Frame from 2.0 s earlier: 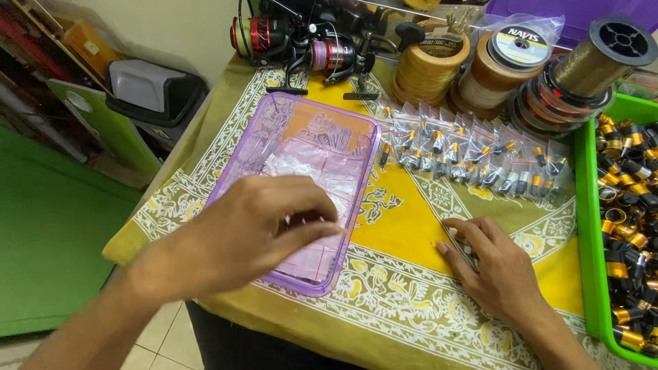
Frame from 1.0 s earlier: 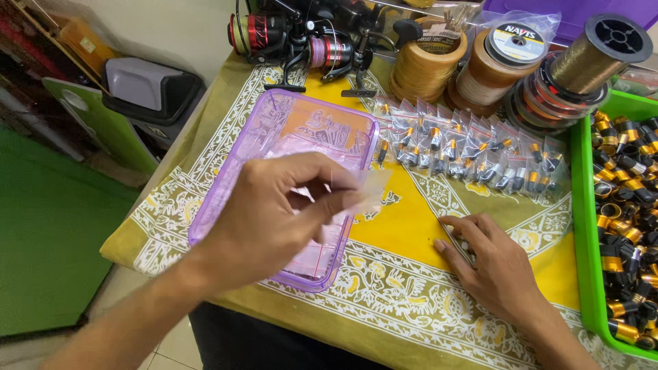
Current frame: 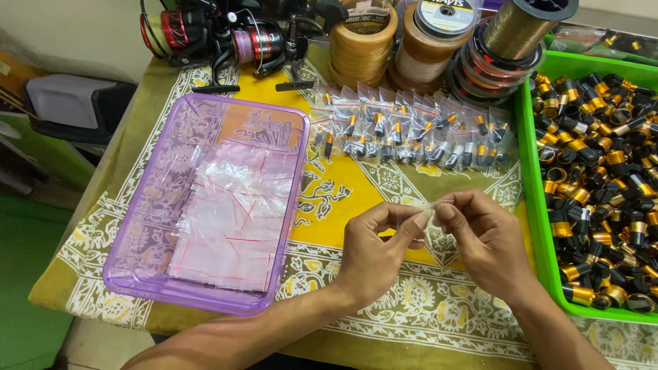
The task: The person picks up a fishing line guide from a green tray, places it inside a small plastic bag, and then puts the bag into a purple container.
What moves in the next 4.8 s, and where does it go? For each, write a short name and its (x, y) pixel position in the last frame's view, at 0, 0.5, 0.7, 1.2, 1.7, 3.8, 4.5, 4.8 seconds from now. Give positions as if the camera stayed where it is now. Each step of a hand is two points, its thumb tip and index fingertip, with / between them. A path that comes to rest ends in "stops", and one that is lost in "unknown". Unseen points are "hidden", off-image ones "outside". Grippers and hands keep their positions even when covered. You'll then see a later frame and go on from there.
small clear zip bag: (432, 219) (435, 223) (437, 223) (438, 232) (433, 211) (430, 242) stops
left hand: (426, 218)/(428, 218) (425, 219)/(425, 240) (420, 220)/(425, 236) (424, 223)/(437, 229) (421, 217)/(433, 202) (443, 257)/(443, 228) stops
right hand: (442, 210)/(436, 211) (448, 206)/(451, 236) (460, 202)/(440, 221) (445, 212)/(452, 239) (442, 218)/(445, 218) outside outside (657, 291)/(655, 274)

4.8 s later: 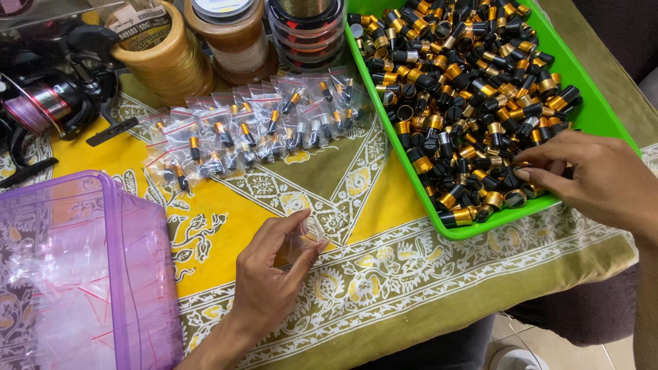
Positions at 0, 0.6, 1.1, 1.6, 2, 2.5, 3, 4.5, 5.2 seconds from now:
small clear zip bag: (304, 234) (302, 235) (295, 239) (274, 237) (295, 221) (296, 219) (297, 226) (290, 246) (283, 250)
black and gold line guide: (522, 166) (489, 147) (293, 231) (274, 242) (298, 224) (300, 225) (298, 230) (291, 251) (283, 258)
left hand: (323, 246)/(309, 213) (318, 245)/(306, 212) (311, 243)/(298, 211) (310, 245)/(280, 198) (300, 238)/(298, 216) (302, 243)/(299, 211) (310, 247)/(307, 219) (282, 231)/(291, 231) (267, 232)/(274, 227)
right hand: (523, 177)/(518, 161) (494, 143)/(486, 135) (304, 234)/(301, 222) (289, 235)/(289, 229) (308, 207)/(305, 204) (315, 205)/(307, 185) (313, 210)/(304, 194) (291, 233)/(299, 235) (294, 231)/(307, 235)

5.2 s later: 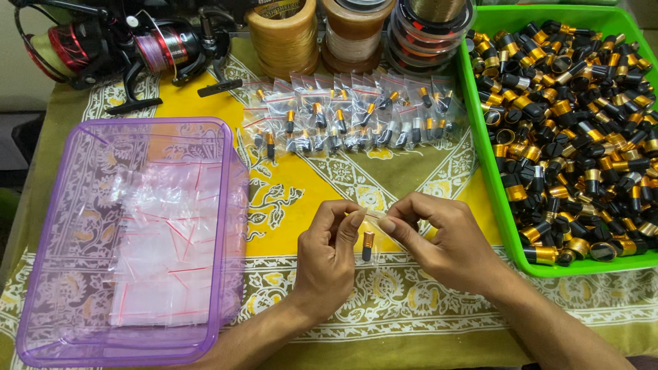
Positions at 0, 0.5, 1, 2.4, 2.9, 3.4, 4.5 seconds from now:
small clear zip bag: (369, 238) (380, 224) (372, 207) hidden (437, 99) stops
black and gold line guide: (367, 246) (380, 233) (373, 215) hidden (437, 104) stops
left hand: (359, 216)/(361, 214) (371, 220)/(372, 234) (361, 207)/(368, 211) (491, 94)/(477, 88) unknown
right hand: (383, 222)/(390, 230) (391, 210)/(389, 212) (405, 203)/(398, 209) (370, 259)/(382, 258) (356, 259)/(376, 259) (355, 258)/(373, 257) (355, 260)/(371, 260)

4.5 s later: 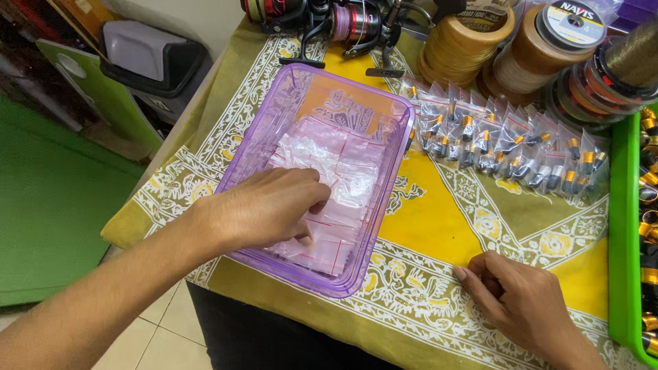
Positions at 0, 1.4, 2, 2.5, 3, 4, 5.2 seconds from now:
small clear zip bag: hidden (523, 292) (516, 249) (512, 256) (518, 261) (509, 244) (511, 249)
left hand: (302, 245)/(306, 217) (519, 291)/(524, 285) (518, 256)/(510, 253) (511, 257)/(508, 261) (517, 258)/(504, 279) (515, 254)/(516, 234) (521, 268)/(521, 235)
right hand: (460, 275)/(475, 281) (532, 253)/(517, 258) (526, 251)/(520, 241) (523, 253)/(519, 257) (531, 251)/(523, 266) (530, 256)/(513, 248) outside

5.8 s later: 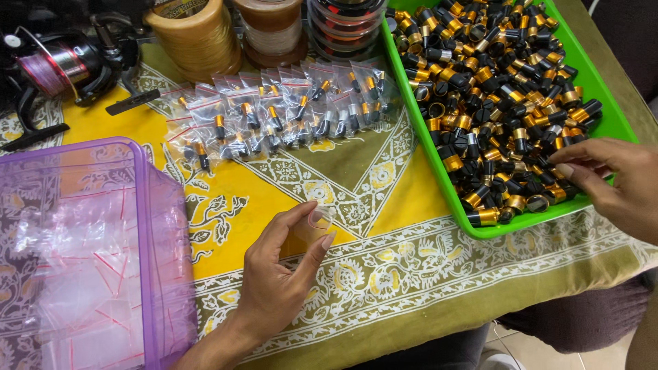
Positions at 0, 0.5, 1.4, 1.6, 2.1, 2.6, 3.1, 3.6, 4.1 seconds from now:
black and gold line guide: hidden hidden (459, 177) (377, 198) (310, 220) (308, 237) (315, 236) (310, 232) (302, 242)
left hand: (328, 242)/(315, 206) (333, 244)/(318, 205) (332, 243)/(318, 205) (331, 243)/(318, 205) (324, 240)/(308, 202) (334, 245)/(310, 205) (312, 231)/(315, 222) (301, 228)/(305, 224) (291, 224)/(295, 227)
right hand: (561, 169)/(551, 159) (540, 175)/(538, 158) (464, 195)/(453, 164) (375, 214)/(371, 187) (315, 224)/(311, 211) (323, 231)/(323, 228) (330, 226)/(328, 216) (328, 226)/(331, 225) (353, 199)/(360, 212)

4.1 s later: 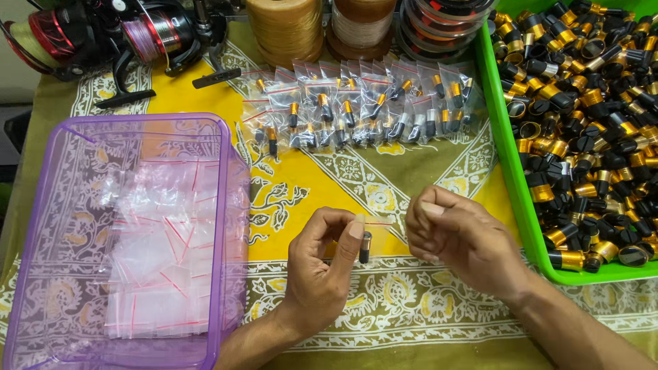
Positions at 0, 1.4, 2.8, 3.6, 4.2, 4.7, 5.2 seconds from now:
small clear zip bag: (370, 238) (376, 241) (371, 253) (385, 181) (344, 76) (328, 83) (328, 83)
black and gold line guide: (365, 248) hidden (372, 260) (387, 189) (347, 80) (330, 86) (330, 86)
left hand: (358, 228)/(359, 230) (376, 236)/(375, 243) (366, 234)/(368, 232) (377, 253)/(372, 251) (371, 268)/(370, 254) (373, 269)/(373, 255) (387, 293)/(375, 288)
right hand: (426, 212)/(431, 228) (387, 237)/(388, 239) (390, 237)/(400, 242) (399, 168)/(393, 163) (348, 53)/(356, 56) (336, 70)/(358, 71) (338, 206)/(354, 206)

